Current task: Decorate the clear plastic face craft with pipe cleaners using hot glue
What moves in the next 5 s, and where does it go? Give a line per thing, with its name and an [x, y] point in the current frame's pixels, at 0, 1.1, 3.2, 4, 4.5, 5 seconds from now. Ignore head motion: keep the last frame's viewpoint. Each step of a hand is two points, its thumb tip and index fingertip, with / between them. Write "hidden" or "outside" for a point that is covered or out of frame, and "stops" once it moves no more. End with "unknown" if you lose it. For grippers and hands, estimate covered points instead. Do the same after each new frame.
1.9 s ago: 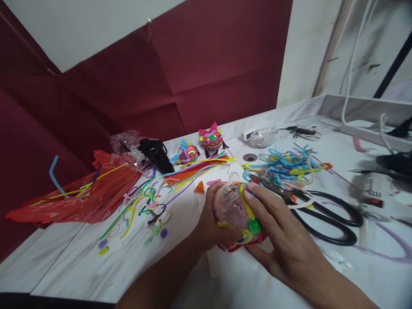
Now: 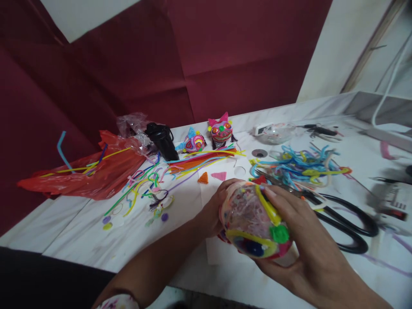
clear plastic face craft: [254, 221] [253, 221] [243, 205] [246, 196] [245, 194] [238, 189]
left hand: [234, 191]/[242, 184] [235, 193]/[243, 187] [232, 222]/[232, 176] [246, 221]/[229, 171] [247, 219]/[231, 172] [241, 208]/[229, 168]
right hand: [257, 242]/[267, 194] [258, 239]/[265, 193] [251, 228]/[258, 186] [252, 214]/[250, 180] [248, 207]/[246, 180] [249, 205]/[246, 176]

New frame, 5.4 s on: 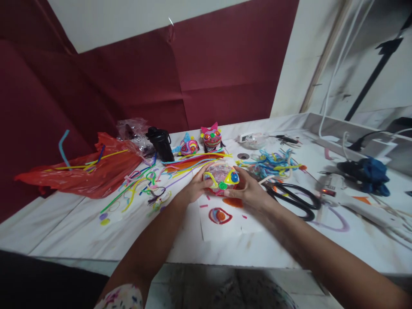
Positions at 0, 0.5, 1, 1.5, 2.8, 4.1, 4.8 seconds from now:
clear plastic face craft: [221, 178] [208, 174] [208, 174] [215, 174] [218, 178] [211, 172] [214, 173]
left hand: [214, 181]/[215, 162] [202, 176]/[201, 160] [200, 177]/[202, 163] [209, 179]/[205, 160] [217, 183]/[212, 165] [208, 173]/[203, 159] [211, 175]/[206, 159]
right hand: [225, 192]/[228, 167] [246, 165]/[246, 163] [252, 167]/[250, 172] [259, 164]/[255, 165] [230, 187]/[232, 166] [256, 169]/[261, 172] [259, 188]/[260, 191]

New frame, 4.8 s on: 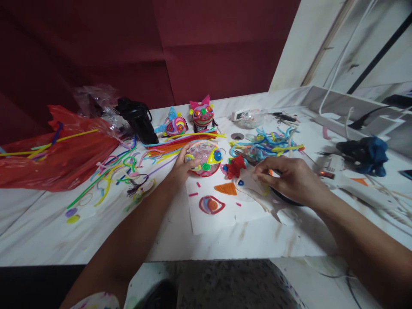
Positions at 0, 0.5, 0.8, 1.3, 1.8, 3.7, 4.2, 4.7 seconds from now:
clear plastic face craft: [203, 158] [205, 160] [205, 159] [208, 162] [207, 166] [204, 160] [202, 159] [204, 162]
red pipe cleaner ear piece: [238, 163] [238, 163] [238, 163] [238, 163] [238, 163] [236, 163] [249, 146] [250, 174]
left hand: [200, 160]/[194, 141] [202, 162]/[197, 142] [202, 162]/[197, 142] [205, 169]/[199, 145] [204, 176]/[200, 145] [204, 175]/[197, 144] [201, 170]/[196, 143] [204, 175]/[197, 145]
right hand: [256, 174]/[256, 178] [257, 196]/[258, 205] [256, 197]/[258, 204] [261, 195]/[244, 193] [257, 184]/[249, 185] [242, 165]/[238, 164] [248, 151]/[248, 150] [253, 175]/[251, 174]

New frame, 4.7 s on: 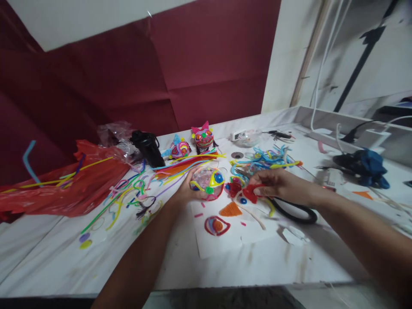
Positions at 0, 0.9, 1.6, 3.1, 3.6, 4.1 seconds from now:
white hot glue gun: [336, 182] [336, 182] [336, 182] hidden hidden [297, 167]
red pipe cleaner ear piece: [251, 192] [248, 211] stops
right hand: [252, 193]/[252, 192] [255, 203]/[245, 198] [374, 200]/[358, 198] unknown

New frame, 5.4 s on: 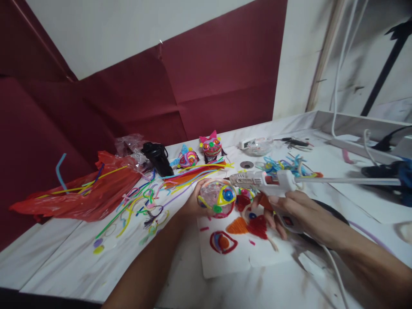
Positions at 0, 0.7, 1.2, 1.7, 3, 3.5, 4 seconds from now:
left hand: [215, 215]/[212, 183] [220, 220]/[217, 183] [216, 216]/[212, 181] [219, 222]/[214, 180] [213, 215]/[205, 177] [216, 219]/[210, 178] [218, 221]/[213, 180]
right hand: [265, 199]/[272, 229] [269, 200]/[284, 221] unknown

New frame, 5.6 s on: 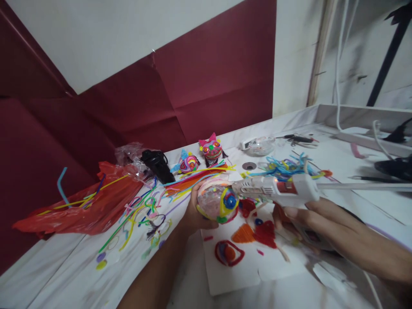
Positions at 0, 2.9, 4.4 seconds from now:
white hot glue gun: [288, 191] hidden [371, 219]

